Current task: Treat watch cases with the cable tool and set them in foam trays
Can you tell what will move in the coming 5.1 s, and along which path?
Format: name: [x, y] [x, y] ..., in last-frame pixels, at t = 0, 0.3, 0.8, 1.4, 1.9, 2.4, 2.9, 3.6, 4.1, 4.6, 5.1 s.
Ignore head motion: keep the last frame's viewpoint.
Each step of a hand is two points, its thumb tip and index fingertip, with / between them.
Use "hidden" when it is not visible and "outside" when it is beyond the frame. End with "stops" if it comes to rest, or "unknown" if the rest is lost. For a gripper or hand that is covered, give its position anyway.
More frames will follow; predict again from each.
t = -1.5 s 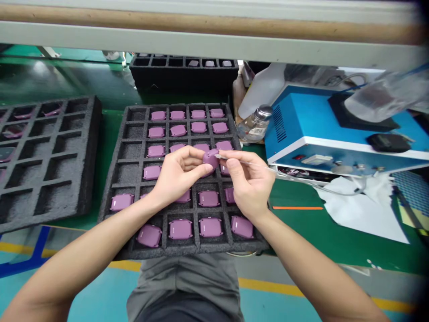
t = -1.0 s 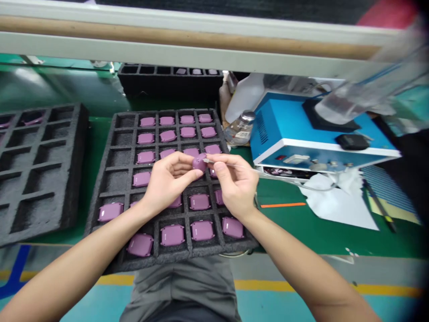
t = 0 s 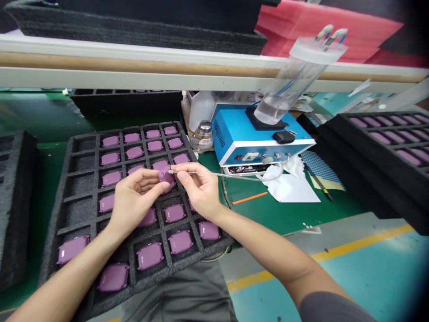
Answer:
purple watch case: [166, 178] [167, 178] [166, 178] [167, 178] [166, 178] [166, 178] [166, 178] [167, 179] [167, 179] [140, 168] [78, 219]
metal-tipped cable tool: [185, 172] [185, 172] [184, 171] [185, 172] [185, 172] [184, 172] [184, 172] [184, 172] [185, 172] [185, 178] [181, 188]
left hand: [173, 185]/[162, 177] [173, 184]/[162, 177] [172, 184]/[162, 177] [173, 184]/[162, 177] [173, 184]/[163, 177] [173, 185]/[162, 177] [172, 185]/[162, 177] [172, 185]/[164, 178] [172, 185]/[163, 177] [131, 177]/[136, 165] [52, 226]/[72, 209]
right hand: [179, 173]/[175, 172] [179, 173]/[175, 172] [178, 173]/[174, 172] [179, 173]/[175, 173] [179, 173]/[175, 173] [178, 173]/[174, 173] [178, 173]/[174, 173] [178, 173]/[174, 173] [178, 173]/[174, 173] [180, 179]/[177, 176] [179, 184]/[178, 182]

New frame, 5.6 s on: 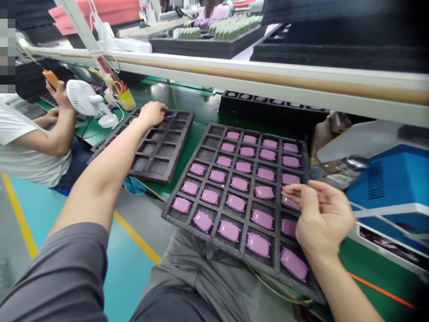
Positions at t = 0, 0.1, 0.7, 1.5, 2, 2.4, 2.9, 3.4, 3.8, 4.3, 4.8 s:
purple watch case: [167, 115] [167, 115] [278, 172] [289, 178] [290, 178] [293, 177] stops
metal-tipped cable tool: [298, 191] [301, 192] [315, 184] [312, 182] [312, 182] [314, 181] [319, 180] stops
left hand: [166, 120]/[164, 113] [172, 119]/[168, 112] [280, 173]/[277, 167] [293, 186]/[287, 172] [293, 187]/[288, 172] [296, 186]/[289, 171] [295, 182]/[286, 168] stops
right hand: [305, 186]/[306, 184] [307, 185]/[309, 184] [320, 183]/[312, 182] [309, 182]/[304, 178] [310, 181]/[305, 178] [312, 181]/[305, 177] [315, 178]/[305, 175] stops

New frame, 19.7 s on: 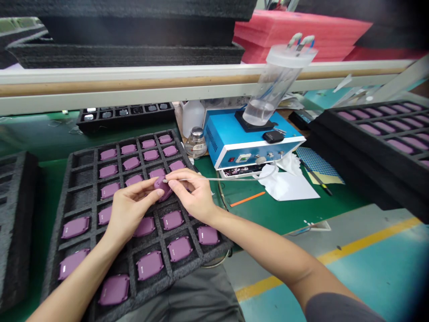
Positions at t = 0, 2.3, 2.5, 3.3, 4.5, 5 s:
purple watch case: [163, 187] hidden hidden [242, 140] stops
purple watch case: hidden outside outside [163, 190] [162, 190] [163, 186]
metal-tipped cable tool: [179, 180] [180, 187] [180, 193] [180, 180] [177, 182] [179, 178]
left hand: [166, 191]/[159, 178] outside outside [167, 193]/[162, 184] [169, 194]/[163, 182] [168, 188]/[161, 179]
right hand: [170, 181]/[165, 182] [177, 184]/[180, 180] [176, 187]/[180, 183] [175, 182]/[173, 180] [174, 184]/[172, 182] [174, 178]/[171, 179]

